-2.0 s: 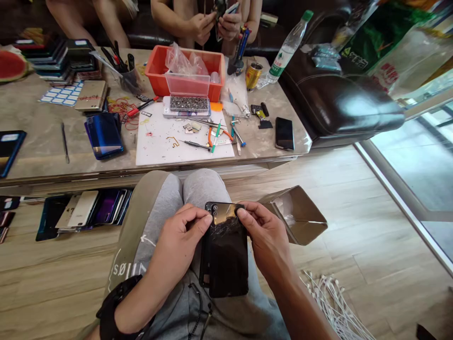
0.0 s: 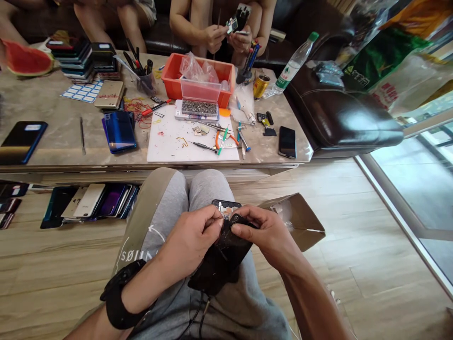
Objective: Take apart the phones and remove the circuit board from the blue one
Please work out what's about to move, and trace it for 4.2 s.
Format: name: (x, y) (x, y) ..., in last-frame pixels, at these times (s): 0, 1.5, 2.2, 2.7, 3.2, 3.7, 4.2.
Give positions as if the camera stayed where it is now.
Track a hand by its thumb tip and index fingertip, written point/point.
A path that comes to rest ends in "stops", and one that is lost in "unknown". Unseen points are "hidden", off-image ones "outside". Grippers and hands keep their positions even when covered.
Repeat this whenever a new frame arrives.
cracked black back cover: (220, 257) (222, 254) (229, 247) (228, 244) (224, 241) stops
left hand: (221, 220)/(218, 233) (214, 234)/(210, 250) (196, 210)/(204, 200) (181, 197)/(190, 186) (205, 215)/(204, 221) (218, 207)/(216, 208) (215, 203)/(212, 216)
right hand: (229, 227)/(230, 224) (231, 219)/(230, 214) (235, 212)/(229, 208) (233, 205)/(225, 201) (229, 206)/(219, 193) (230, 205)/(219, 192) (230, 203)/(222, 196)

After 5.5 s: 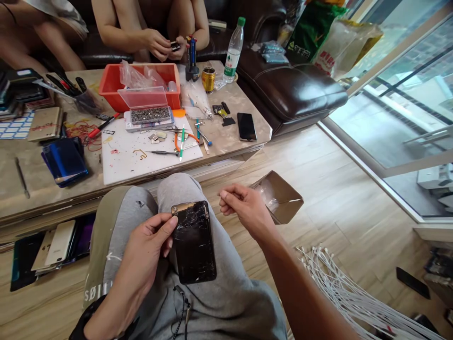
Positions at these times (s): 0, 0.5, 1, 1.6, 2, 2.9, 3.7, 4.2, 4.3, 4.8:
black phone body: (195, 242) (198, 241) (197, 242) (198, 241) (202, 242) (203, 241) (206, 245) (206, 243) (205, 243) (202, 241)
cracked black back cover: (194, 242) (189, 248) (186, 253) (191, 237) (185, 242) (183, 238) (186, 230) (187, 230) (186, 230) (177, 238)
left hand: (183, 215)/(179, 221) (177, 218)/(174, 231) (178, 228)/(172, 232) (186, 213)/(175, 212) (177, 217)/(169, 214) (175, 216)/(166, 210) (179, 211)/(170, 207) (183, 209)/(173, 205) stops
right hand: (220, 192)/(219, 197) (204, 235)/(203, 242) (201, 243)/(198, 244) (207, 228)/(205, 227) (207, 228)/(202, 226) (206, 225)/(202, 219) (202, 215)/(197, 211) (202, 215)/(199, 213) stops

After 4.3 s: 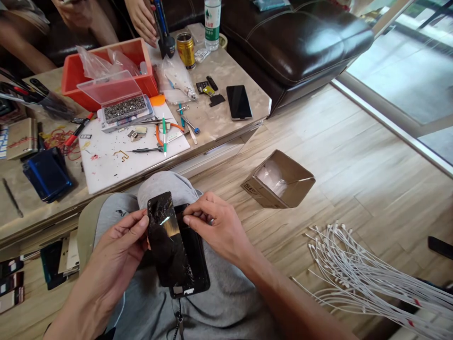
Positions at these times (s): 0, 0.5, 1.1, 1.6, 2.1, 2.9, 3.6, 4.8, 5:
black phone body: (191, 251) (186, 250) (188, 249) (193, 270) (171, 262) (182, 255) (179, 254) (167, 263) (168, 266)
cracked black back cover: (167, 240) (156, 251) (151, 251) (184, 237) (203, 232) (204, 242) (202, 236) (200, 230) (209, 225)
left hand: (158, 217)/(156, 210) (159, 216)/(155, 209) (162, 220)/(159, 209) (161, 207)/(161, 207) (162, 217)/(175, 208) (170, 232)/(174, 241) (166, 227)/(171, 223) (162, 219)/(162, 208) (163, 220)/(165, 210)
right hand: (187, 218)/(182, 219) (183, 223)/(179, 222) (183, 224)/(179, 222) (195, 219)/(190, 222) (192, 224)/(196, 211) (195, 230)/(204, 211) (185, 225)/(199, 206) (181, 224)/(198, 215) (193, 214)/(204, 216)

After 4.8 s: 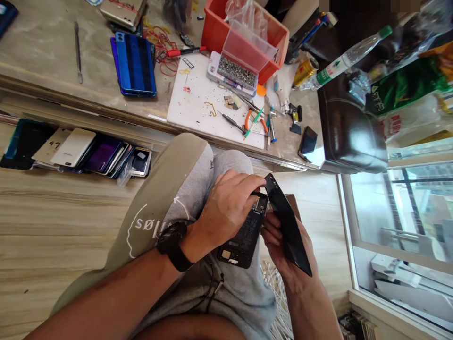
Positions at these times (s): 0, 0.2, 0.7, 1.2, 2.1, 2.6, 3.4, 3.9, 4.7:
black phone body: (245, 232) (244, 235) (243, 244) (242, 247) (243, 240) (244, 236) (244, 233) (237, 231) (243, 233)
cracked black back cover: (289, 225) (291, 225) (290, 226) (290, 227) (288, 228) (276, 223) (265, 222) (258, 222) (245, 236)
left hand: (258, 195)/(268, 187) (262, 197)/(271, 191) (274, 202)/(269, 203) (272, 196)/(277, 199) (259, 193)/(275, 195) (257, 191)/(268, 194) (253, 191)/(263, 191) (238, 182)/(250, 183) (245, 201)/(239, 198)
right hand: (279, 211)/(275, 210) (281, 207)/(278, 213) (278, 210)/(275, 210) (280, 208)/(272, 210) (282, 209)/(272, 209) (273, 205)/(271, 200) unknown

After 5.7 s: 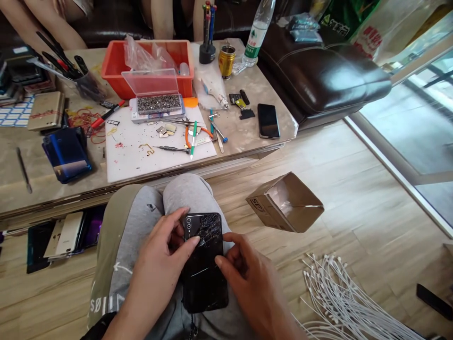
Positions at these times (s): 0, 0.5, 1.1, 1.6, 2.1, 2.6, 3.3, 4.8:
black phone body: (205, 263) (202, 265) (176, 311) (161, 308) (170, 331) (178, 322) (178, 320) (185, 313)
cracked black back cover: (205, 262) (202, 265) (173, 312) (158, 309) (164, 333) (163, 335) outside (177, 336)
left hand: (194, 233)/(188, 211) (195, 237)/(184, 215) (166, 266)/(169, 247) (144, 282)/(148, 252) (150, 286)/(155, 253) (151, 277)/(159, 251) (156, 282)/(159, 255) (167, 279)/(169, 256)
right hand: (221, 256)/(219, 241) (211, 241)/(215, 252) (175, 295)/(167, 275) (167, 335)/(159, 277) (168, 326)/(164, 268) (179, 305)/(170, 263) (181, 303)/(172, 264) (184, 302)/(173, 262)

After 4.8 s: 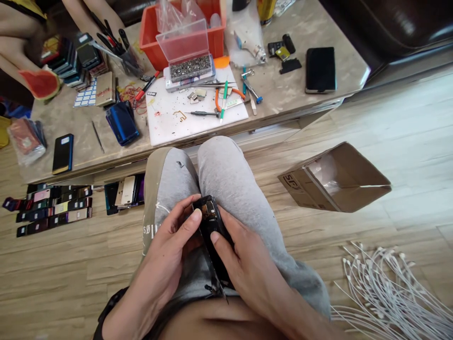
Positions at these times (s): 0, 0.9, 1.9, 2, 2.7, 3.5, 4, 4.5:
cracked black back cover: (210, 250) (210, 246) (214, 242) (214, 242) (214, 244) (213, 241) stops
left hand: (201, 208)/(202, 199) (210, 210)/(204, 198) (205, 215)/(201, 200) (204, 217)/(201, 202) (203, 217)/(201, 206) (202, 212)/(198, 196) (205, 213)/(201, 197) (209, 212)/(210, 196)
right hand: (215, 233)/(205, 204) (219, 216)/(221, 229) (222, 223)/(218, 232) (223, 222)/(220, 231) (224, 228)/(215, 227) (224, 225)/(212, 209) (225, 221)/(213, 204) (222, 225)/(214, 205)

